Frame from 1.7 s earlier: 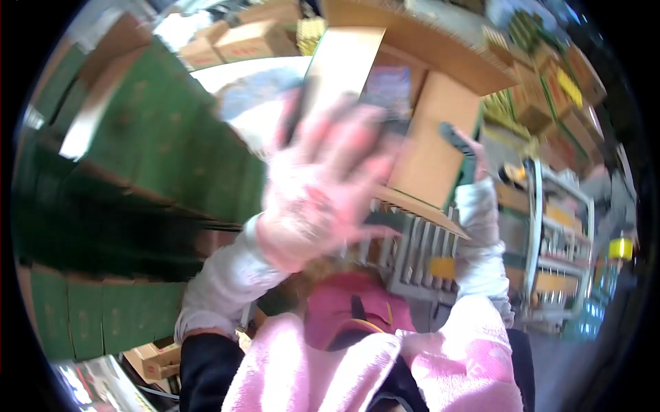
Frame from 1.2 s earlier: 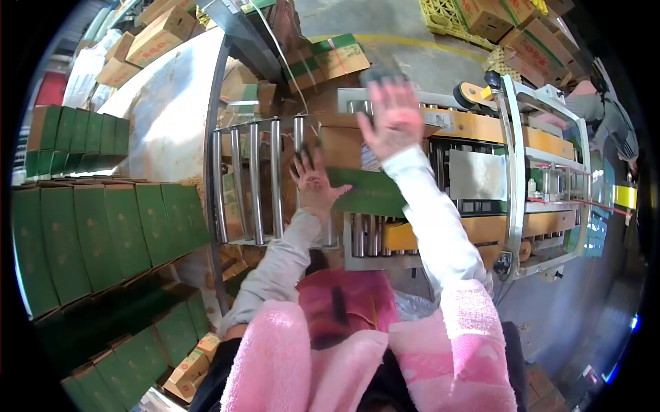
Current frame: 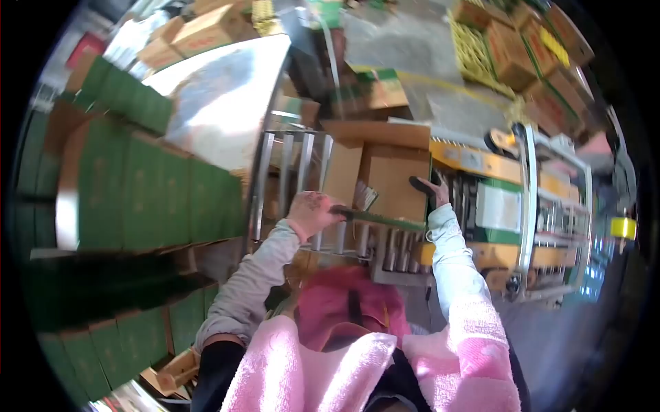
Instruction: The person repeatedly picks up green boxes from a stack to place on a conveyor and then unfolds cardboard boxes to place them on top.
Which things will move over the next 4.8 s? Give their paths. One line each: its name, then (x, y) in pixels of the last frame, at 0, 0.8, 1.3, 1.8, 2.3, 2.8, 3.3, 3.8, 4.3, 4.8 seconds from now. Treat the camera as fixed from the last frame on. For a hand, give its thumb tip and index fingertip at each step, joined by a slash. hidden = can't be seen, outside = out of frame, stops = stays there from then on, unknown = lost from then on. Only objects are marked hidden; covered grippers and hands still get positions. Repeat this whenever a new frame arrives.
green cardboard box: (379, 177) (506, 211) (506, 211) (506, 211) hidden hidden hidden hidden hidden hidden
green cardboard box: (93, 185) (93, 185) (346, 127) (406, 192) (499, 211) (499, 211) (499, 211) hidden hidden hidden
green cardboard box: (142, 194) (142, 194) (142, 194) (142, 194) (106, 200) (358, 169) (419, 195) (497, 207) stops
green cardboard box: (174, 199) (174, 199) (174, 199) (174, 199) (174, 199) (174, 199) (174, 199) (140, 190) (390, 189) (420, 205)
right hand: (424, 182)/(431, 167) (337, 177)/(338, 152) (413, 144)/(399, 133) (413, 165)/(419, 145) (290, 178)/(294, 148) (415, 175)/(411, 163) (415, 192)/(417, 174) (219, 176)/(226, 165) (440, 190)/(434, 183) (429, 213)/(431, 195)

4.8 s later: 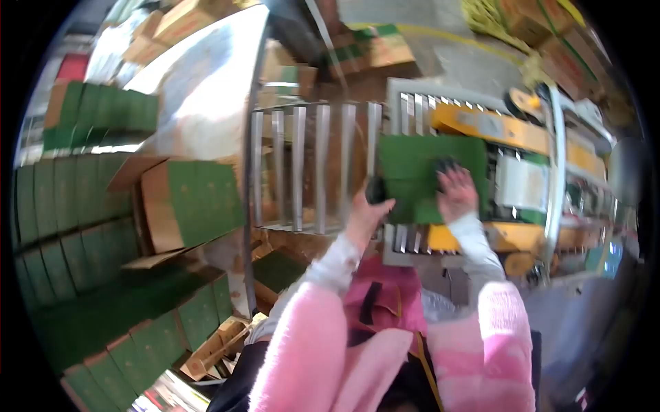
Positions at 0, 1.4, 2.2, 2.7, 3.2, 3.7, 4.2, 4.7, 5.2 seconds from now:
green cardboard box: (431, 178) (518, 190) hidden hidden hidden hidden hidden hidden hidden
green cardboard box: (165, 206) (445, 175) (519, 185) (519, 185) hidden hidden hidden hidden hidden
green cardboard box: (209, 199) (209, 199) (402, 166) (448, 173) (508, 182) (508, 182) (508, 182) hidden hidden
green cardboard box: (230, 196) (230, 196) (230, 196) (230, 196) (192, 186) (408, 168) (444, 166) hidden hidden
green cardboard box: (110, 379) (110, 379) (110, 379) (110, 379) (110, 379) (110, 379) (110, 379) (118, 374) (79, 260)
green cardboard box: (131, 365) (131, 365) (131, 365) (131, 365) (131, 365) (131, 365) (131, 365) (137, 361) (104, 267)
green cardboard box: (151, 351) (151, 351) (151, 351) (151, 351) (151, 351) (151, 351) (151, 351) (155, 352) (129, 266)
green cardboard box: hidden hidden hidden hidden (168, 337) (168, 337) (168, 337) (173, 342) (151, 261)
green cardboard box: hidden hidden hidden hidden (193, 320) (193, 320) (193, 320) (196, 327) (175, 248)
green cardboard box: hidden hidden hidden hidden (178, 307) hidden hidden hidden (193, 235)
green cardboard box: hidden hidden hidden hidden (184, 300) hidden hidden hidden (208, 229)
green cardboard box: hidden hidden hidden hidden (189, 295) hidden hidden hidden (220, 227)
left hand: (387, 199)/(366, 172) (357, 204)/(341, 176) (352, 216)/(352, 197) (411, 183)/(394, 162) (199, 203)/(195, 215) (379, 214)/(381, 197) (411, 206)/(382, 179) (187, 341)/(185, 345) (192, 298)/(189, 298)
right hand: (441, 189)/(443, 169) (453, 185)/(451, 167) (453, 171)/(452, 161) (443, 188)/(445, 172) (257, 176)/(271, 165) (458, 174)/(465, 159) (456, 182)/(454, 163) (145, 323)/(122, 294) (105, 240)/(99, 229)

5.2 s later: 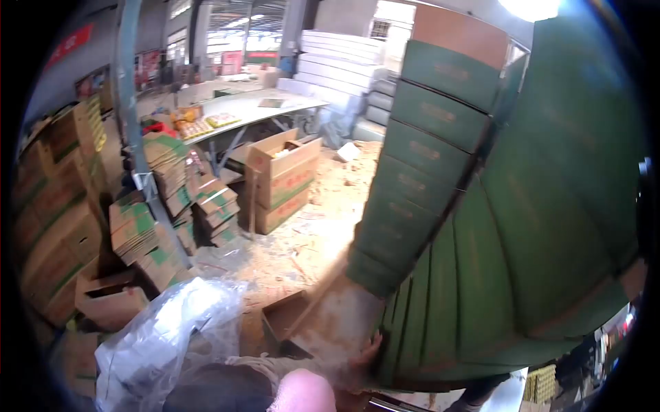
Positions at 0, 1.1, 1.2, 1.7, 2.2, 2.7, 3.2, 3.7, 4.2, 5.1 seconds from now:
green cardboard box: (500, 268) (600, 258) stops
green cardboard box: (469, 288) (547, 313) stops
green cardboard box: (441, 304) (507, 333) stops
green cardboard box: (421, 314) (474, 349) stops
green cardboard box: (405, 324) (442, 361) stops
green cardboard box: (396, 332) (422, 366) stops
green cardboard box: (388, 338) (407, 367) stops
green cardboard box: (381, 344) (396, 373) stops

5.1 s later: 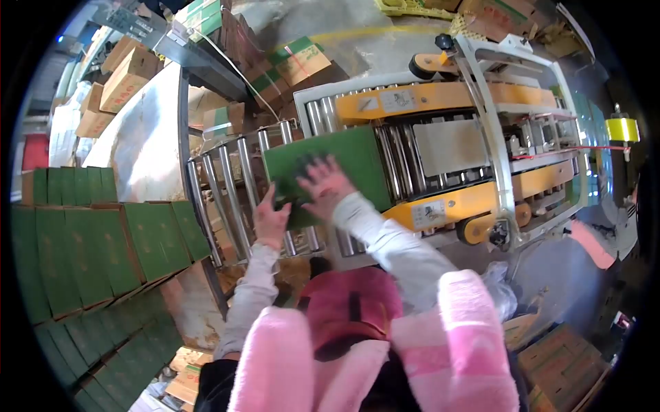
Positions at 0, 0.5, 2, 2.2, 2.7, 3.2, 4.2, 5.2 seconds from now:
green cardboard box: (328, 177) (275, 294) hidden hidden hidden hidden hidden hidden
green cardboard box: hidden hidden (304, 160) (340, 177) (256, 358) (256, 358) hidden hidden
green cardboard box: (57, 263) (57, 263) (57, 263) (57, 263) hidden (244, 163) (299, 274) (299, 274)
green cardboard box: (88, 257) (88, 257) (88, 257) (88, 257) (88, 257) (88, 257) (44, 260) (356, 169)
right hand: (311, 203)/(306, 176) (94, 212)/(93, 185) (307, 125)/(312, 91) (337, 184)/(330, 164) unknown

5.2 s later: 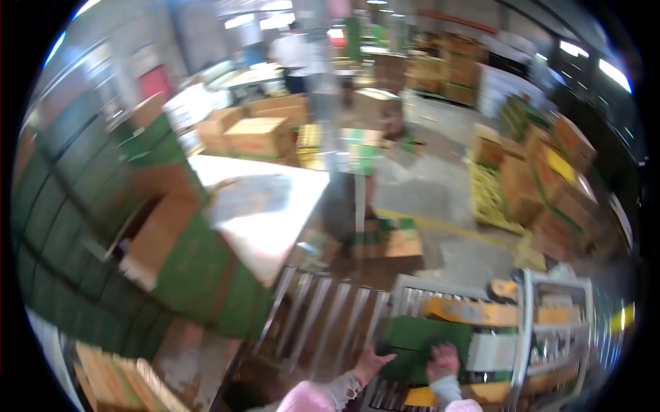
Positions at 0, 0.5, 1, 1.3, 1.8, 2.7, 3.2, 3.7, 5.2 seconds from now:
green cardboard box: (425, 350) (491, 350) (491, 350) (491, 350) hidden hidden hidden hidden hidden
green cardboard box: (155, 242) (183, 210) (406, 337) (422, 351) (476, 353) (476, 353) hidden hidden hidden
green cardboard box: (206, 283) (206, 283) (206, 283) (206, 283) (209, 250) (416, 349) (469, 354) (469, 354) hidden
green cardboard box: (232, 301) (232, 301) (232, 301) (232, 301) (232, 301) (232, 301) (220, 273) (407, 340) (494, 349)
green cardboard box: (249, 309) (249, 309) (249, 309) (249, 309) (249, 309) (249, 309) (249, 309) (249, 309) (408, 341)
left hand: (392, 360)/(378, 337) (110, 278)/(107, 286) (378, 360)/(386, 337) (402, 362)/(387, 341) (169, 312)/(168, 306) (399, 353)/(382, 329) (204, 322)/(199, 317) (375, 359)/(383, 336) (390, 346)/(384, 316)
right hand: (428, 360)/(434, 347) (271, 249)/(264, 243) (441, 335)/(456, 325) (417, 361)/(421, 346) (224, 268)/(234, 256) (413, 345)/(420, 330) (278, 290)/(279, 282) (440, 341)/(456, 329) (424, 311)/(438, 295)

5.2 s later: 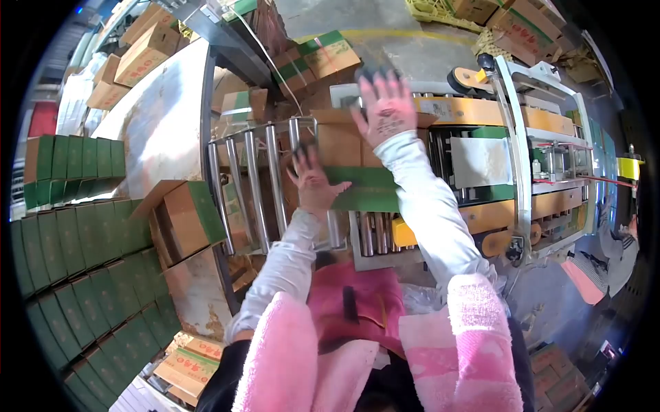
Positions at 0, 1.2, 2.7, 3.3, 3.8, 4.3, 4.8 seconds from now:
green cardboard box: (369, 165) (477, 166) hidden hidden hidden hidden hidden
green cardboard box: (186, 219) (349, 162) hidden hidden hidden hidden hidden
green cardboard box: (28, 255) (28, 255) hidden hidden hidden hidden (321, 161)
green cardboard box: (48, 247) (48, 247) hidden (33, 212) hidden hidden hidden
green cardboard box: (70, 241) (70, 241) hidden (70, 212) (30, 233) stops
green cardboard box: (92, 234) (92, 234) (88, 248) (106, 217) (64, 224) stops
green cardboard box: (110, 229) (110, 229) (115, 222) (134, 218) (98, 216) stops
green cardboard box: (126, 224) (126, 224) (144, 209) (166, 213) (128, 211) stops
green cardboard box: (140, 221) (140, 221) (162, 201) (190, 213) (149, 212) stops
left hand: (346, 181)/(320, 146) (337, 198)/(329, 167) (129, 230)/(122, 250) (101, 296)/(94, 286) unknown
right hand: (361, 123)/(372, 94) (412, 149)/(435, 132) (101, 189)/(102, 183) (140, 158)/(140, 154) unknown

